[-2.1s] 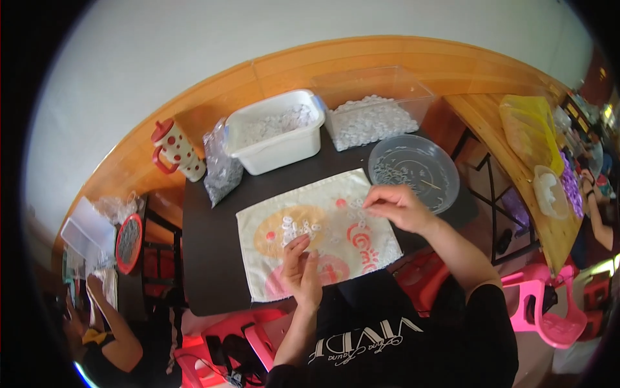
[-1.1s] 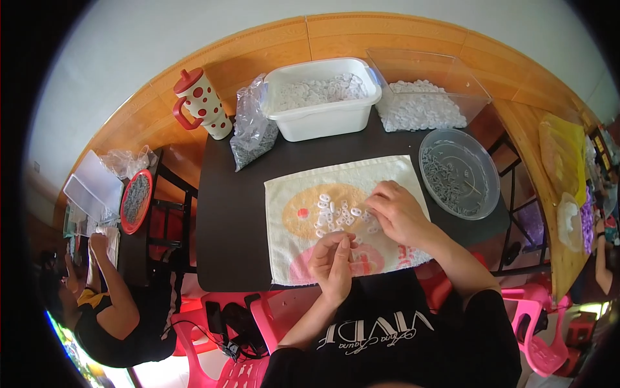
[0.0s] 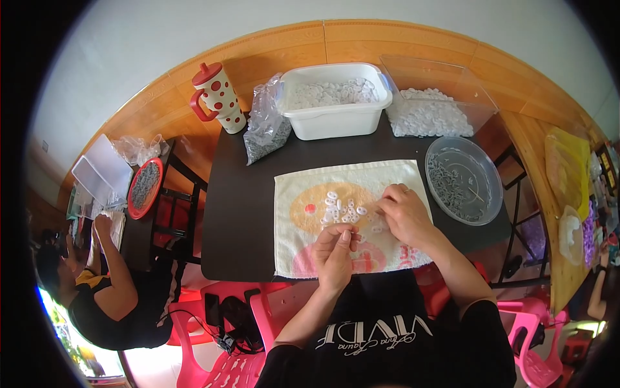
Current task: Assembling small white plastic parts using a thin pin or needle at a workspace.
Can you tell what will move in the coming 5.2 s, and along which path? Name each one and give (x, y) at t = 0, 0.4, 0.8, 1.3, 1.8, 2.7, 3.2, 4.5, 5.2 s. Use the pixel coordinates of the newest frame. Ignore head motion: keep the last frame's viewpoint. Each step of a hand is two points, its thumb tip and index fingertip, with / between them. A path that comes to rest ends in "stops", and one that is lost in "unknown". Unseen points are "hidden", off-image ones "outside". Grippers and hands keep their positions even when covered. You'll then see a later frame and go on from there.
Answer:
small white plastic insert: hidden (373, 220) (359, 234) (359, 234) (361, 236) (366, 236) stops
left hand: (347, 233)/(350, 226) (346, 233)/(350, 226) (348, 235)/(351, 229) (352, 237)/(354, 233) (355, 238)/(355, 224) (363, 240)/(365, 235) (362, 239)/(362, 230) (359, 239)/(354, 221) (362, 242)/(358, 222)
right hand: (384, 214)/(380, 210) (377, 223)/(376, 220) (365, 234)/(364, 230) (365, 235)/(364, 231) (370, 233)/(366, 231) (372, 228)/(366, 224) (374, 232)/(372, 230) (393, 227)/(390, 220) (399, 229)/(398, 225)

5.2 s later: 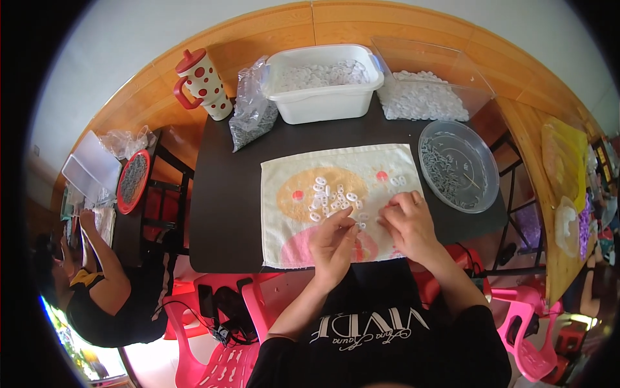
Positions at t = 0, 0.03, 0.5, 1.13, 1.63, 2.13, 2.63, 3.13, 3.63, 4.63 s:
left hand: (354, 229)/(350, 209) (355, 230)/(351, 209) (360, 232)/(357, 210) (359, 231)/(359, 213) (358, 230)/(359, 216) (361, 232)/(363, 219) (363, 231)/(366, 219) (364, 233)/(369, 223) (362, 238)/(370, 225) (364, 250)/(367, 238)
right hand: (393, 217)/(392, 212) (390, 220)/(389, 215) (377, 215)/(370, 208) (373, 220)/(369, 217) (371, 230)/(367, 218) (370, 233)/(369, 221) (378, 226)/(375, 223) (381, 227)/(377, 224) (383, 236)/(378, 235) (378, 249)/(380, 246)

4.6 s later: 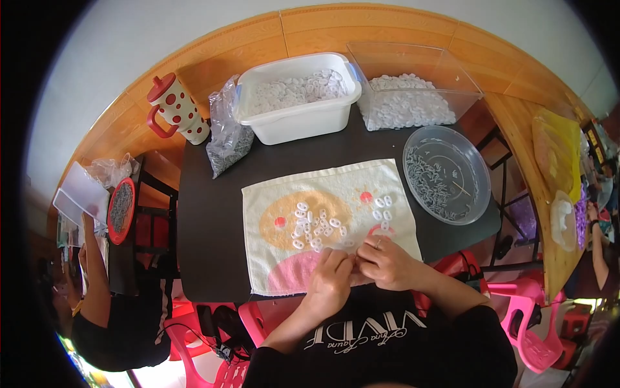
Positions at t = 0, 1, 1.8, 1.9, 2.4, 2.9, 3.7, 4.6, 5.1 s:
small white plastic insert: hidden hidden hidden hidden (369, 232) (361, 238) (347, 247) stops
tiny metal spring: hidden hidden hidden hidden hidden hidden hidden (441, 169) (348, 244)
left hand: (350, 272)/(353, 260) (355, 271)/(360, 265) (319, 250)/(322, 242) (320, 251)/(322, 241) (348, 263)/(354, 252) (353, 253)/(357, 239) (345, 252)/(347, 241) (340, 248)/(341, 237) (338, 247)/(339, 243)
right hand: (365, 270)/(367, 267) (344, 219)/(338, 213) (350, 228)/(348, 227) (350, 228)/(349, 226) (373, 232)/(368, 226) (364, 247)/(361, 243) (451, 174)/(444, 170) (449, 174)/(442, 169) (356, 246)/(352, 244)

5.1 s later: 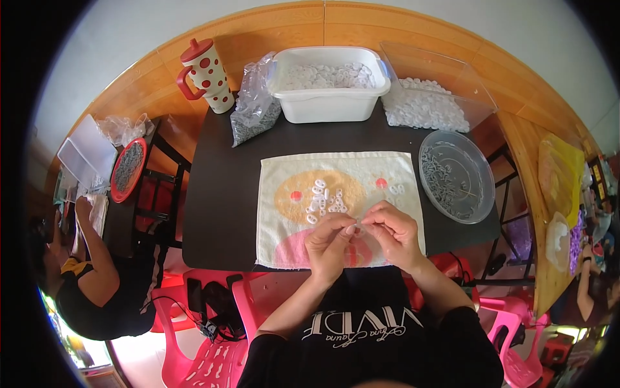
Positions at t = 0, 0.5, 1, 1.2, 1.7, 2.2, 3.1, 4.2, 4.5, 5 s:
small white plastic insert: (357, 226) (358, 228) (359, 228) (359, 230) (346, 220) (351, 219) (361, 226) (365, 229) stops
white oval plastic shell: hidden hidden hidden hidden hidden hidden (375, 216) (370, 220) (366, 223) (364, 225)
left hand: (350, 226)/(353, 221) (354, 229)/(357, 223) (355, 230)/(357, 225) (355, 230)/(356, 227) (343, 222)/(340, 209) (345, 225)/(345, 212) (354, 229)/(354, 216) stops
right hand: (367, 226)/(365, 223) (370, 225)/(369, 222) (371, 227)/(367, 224) (370, 230)/(364, 228) (383, 214)/(383, 207) (375, 235)/(367, 229) (381, 215)/(377, 213) (377, 219)/(368, 215) (371, 222)/(364, 217) (372, 229)/(367, 222)

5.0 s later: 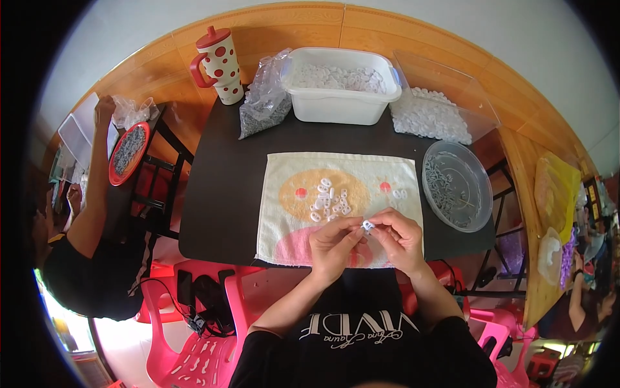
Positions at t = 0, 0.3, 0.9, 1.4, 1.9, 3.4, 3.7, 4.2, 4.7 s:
thin wooden toothpick: (466, 203) (466, 203) (466, 203) (466, 203) (466, 203) (463, 202) (423, 208) (377, 233) (379, 234)
white oval plastic shell: (367, 226) (370, 227) (372, 228) (380, 212) (371, 230) (365, 229) stops
right hand: (374, 231)/(370, 223) (375, 233)/(371, 223) (380, 229)/(377, 224) (387, 213)/(386, 213) (377, 228)/(376, 225) (467, 199)/(464, 195) (430, 219)/(426, 212) (385, 242)/(381, 237) (387, 244)/(382, 238)

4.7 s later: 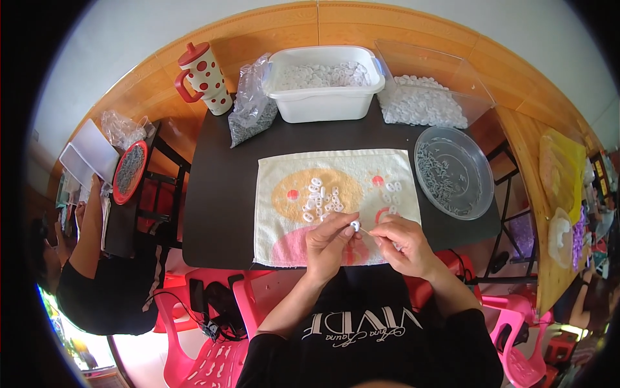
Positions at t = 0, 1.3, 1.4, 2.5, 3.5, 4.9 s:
right hand: (381, 239)/(376, 234) (377, 242)/(369, 236) (377, 242)/(369, 236) (367, 245)/(362, 239) (361, 238)/(360, 221) (377, 233)/(371, 227)

